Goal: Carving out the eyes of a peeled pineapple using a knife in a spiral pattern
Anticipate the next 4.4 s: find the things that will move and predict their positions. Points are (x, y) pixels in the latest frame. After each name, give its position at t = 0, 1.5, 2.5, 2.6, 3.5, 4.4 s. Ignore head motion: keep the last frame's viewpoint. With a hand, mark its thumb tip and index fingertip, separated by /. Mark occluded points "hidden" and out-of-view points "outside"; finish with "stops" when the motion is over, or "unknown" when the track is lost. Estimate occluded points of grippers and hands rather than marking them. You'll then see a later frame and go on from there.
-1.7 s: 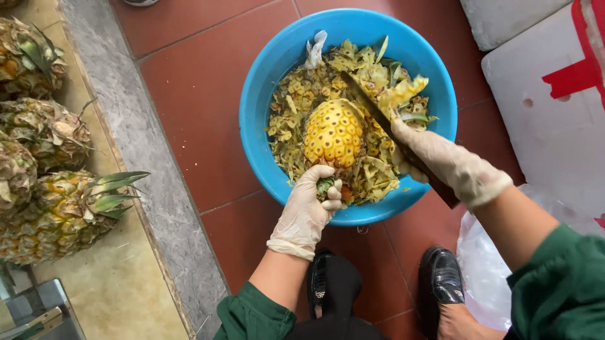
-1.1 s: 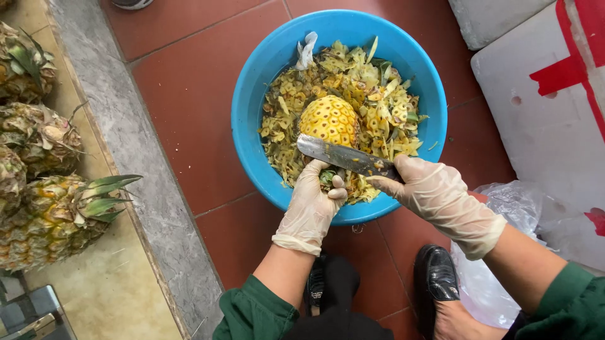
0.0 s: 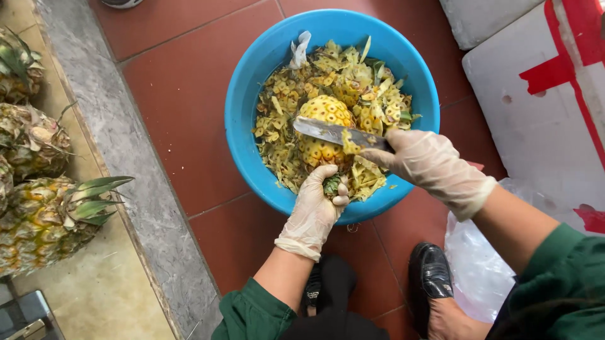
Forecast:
large knife: (359, 139) (367, 165) (342, 131) (355, 136) (360, 118) (362, 160)
left hand: (337, 168)/(335, 173) (331, 166)/(305, 164) (336, 170)/(323, 172) (337, 172)/(321, 172) (326, 183)/(313, 180) (324, 148)/(327, 161)
right hand: (366, 151)/(395, 158) (378, 182)/(402, 184) (346, 147)/(377, 157) (360, 154)/(389, 163) (352, 108)/(365, 145) (374, 183)/(403, 180)

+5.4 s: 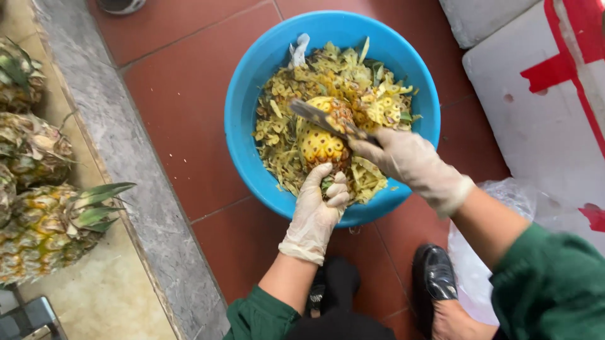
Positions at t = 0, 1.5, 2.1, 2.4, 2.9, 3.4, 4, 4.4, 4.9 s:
large knife: (345, 129) (357, 151) (341, 119) (381, 114) (371, 175) (338, 128) (341, 111) (361, 153) (351, 130)
left hand: (333, 165)/(328, 175) (334, 172)/(327, 179) (337, 173)/(331, 180) (336, 179)/(308, 165) (336, 173)/(324, 167) (345, 174)/(323, 166) (345, 176)/(320, 163) stops
right hand: (349, 143)/(378, 155) (357, 169)/(389, 170) (340, 126)/(369, 144) (381, 105)/(384, 145) (385, 193)/(407, 192) (338, 140)/(367, 156) (343, 118)/(365, 136) (365, 170)/(393, 177) (359, 144)/(386, 158)

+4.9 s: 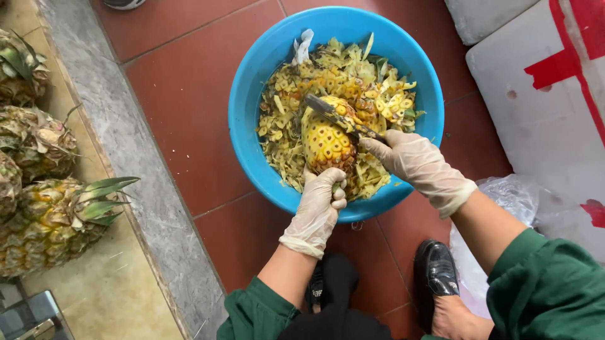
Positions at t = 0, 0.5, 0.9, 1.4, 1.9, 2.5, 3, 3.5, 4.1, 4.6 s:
large knife: (354, 126) (375, 109) (396, 152) (364, 163) (334, 129) (340, 118) (350, 103) (416, 131) (362, 158) (366, 156)
left hand: (346, 175)/(319, 159) (330, 179)/(304, 155) (323, 182)/(277, 137) (340, 159)/(316, 146) (338, 166)/(310, 133) (332, 171)/(301, 134) (326, 182)/(300, 142) (328, 169)/(289, 151) (327, 169)/(311, 156) (322, 171)/(306, 158)
right hand: (361, 139)/(388, 154) (377, 100)/(375, 137) (393, 142)/(395, 169) (384, 180)/(414, 184) (341, 140)/(374, 151) (343, 129)/(371, 138) (352, 109)/(375, 129) (413, 106)/(407, 146) (374, 176)/(397, 169) (374, 174)/(398, 179)

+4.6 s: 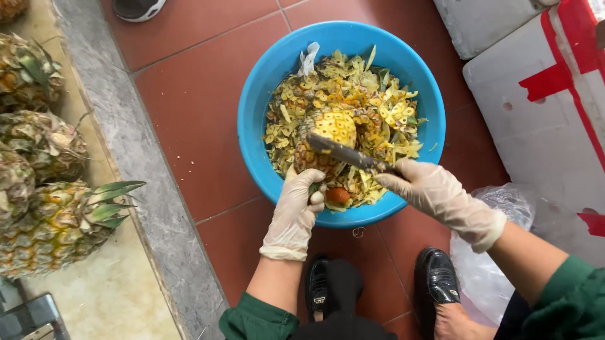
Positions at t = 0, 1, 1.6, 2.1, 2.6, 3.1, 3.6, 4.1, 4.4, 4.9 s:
large knife: (367, 162) (352, 144) (346, 127) (352, 110) (363, 160) (371, 169) (361, 166) (349, 144) (348, 130) (347, 118)
left hand: (323, 176)/(308, 165) (333, 177)/(309, 162) (335, 182)/(310, 165) (331, 187)/(304, 163) (335, 171)/(289, 140) (336, 168)/(289, 140) (332, 172)/(289, 141) (332, 176)/(290, 144) (331, 178)/(291, 144) (332, 185)/(292, 149)
right hand: (374, 180)/(397, 185) (356, 159)/(381, 170) (352, 141)/(373, 149) (351, 112)/(367, 145) (379, 181)/(391, 182) (381, 190)/(408, 185) (372, 184)/(393, 190) (357, 159)/(378, 170) (352, 141)/(376, 157) (353, 124)/(369, 146)

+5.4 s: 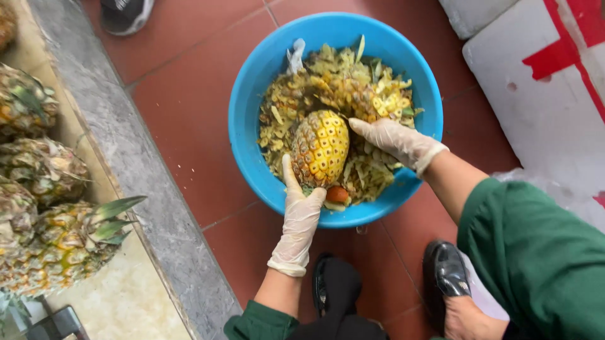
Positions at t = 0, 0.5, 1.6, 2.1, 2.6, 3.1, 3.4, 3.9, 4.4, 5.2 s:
partly peeled pineapple: (320, 148) (318, 138) (319, 144) (319, 146) (314, 142) (316, 142) (313, 140) (313, 135) stops
large knife: (348, 118) (361, 155) (356, 136) (355, 128) (365, 146) (367, 124) (363, 138) (356, 159) (344, 156) (341, 142)
left hand: (322, 185)/(283, 148) (318, 175)/(288, 149) (324, 175)/(288, 146) (319, 184)/(290, 154) (309, 176)/(287, 154) (309, 178)/(290, 156) (307, 176)/(290, 156) (308, 169)/(293, 151) (315, 168)/(295, 155) (316, 166)/(293, 153)
right hand: (339, 120)/(357, 154) (367, 173)/(390, 180) (357, 149)/(385, 165) (354, 135)/(371, 164) (374, 153)/(389, 172) (360, 115)/(370, 153) (357, 139)/(371, 167) (364, 181)/(382, 185) (346, 172)/(372, 176) (342, 152)/(366, 165)

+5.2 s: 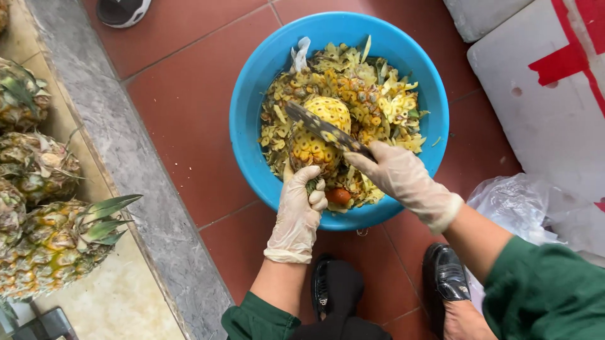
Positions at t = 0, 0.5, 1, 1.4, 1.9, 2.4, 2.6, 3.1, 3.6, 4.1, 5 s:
partly peeled pineapple: (320, 135) (319, 134) (317, 131) (319, 137) (312, 132) (313, 126) (314, 123) (314, 125) (315, 127) (312, 129) (311, 138)
large knife: (346, 143) (373, 127) (348, 140) (362, 119) (354, 154) (351, 152) (343, 143) (354, 150) (351, 143) (346, 132) (362, 120)
left hand: (319, 167)/(296, 153) (316, 168)/(301, 156) (314, 166)/(301, 163) (318, 173)/(304, 161) (321, 169)/(263, 128) (318, 147)/(272, 127) (313, 154)/(281, 129) (314, 164)/(276, 126) (314, 164)/(275, 126) (309, 166)/(272, 128) (308, 176)/(274, 137)
right hand: (347, 153)/(370, 167) (368, 130)/(382, 159) (352, 158)/(375, 166) (354, 107)/(365, 138) (364, 175)/(379, 187) (358, 177)/(390, 174) (347, 159)/(376, 162) (357, 167)/(381, 173) (355, 159)/(378, 167) (355, 148)/(380, 162) (353, 110)/(360, 145)

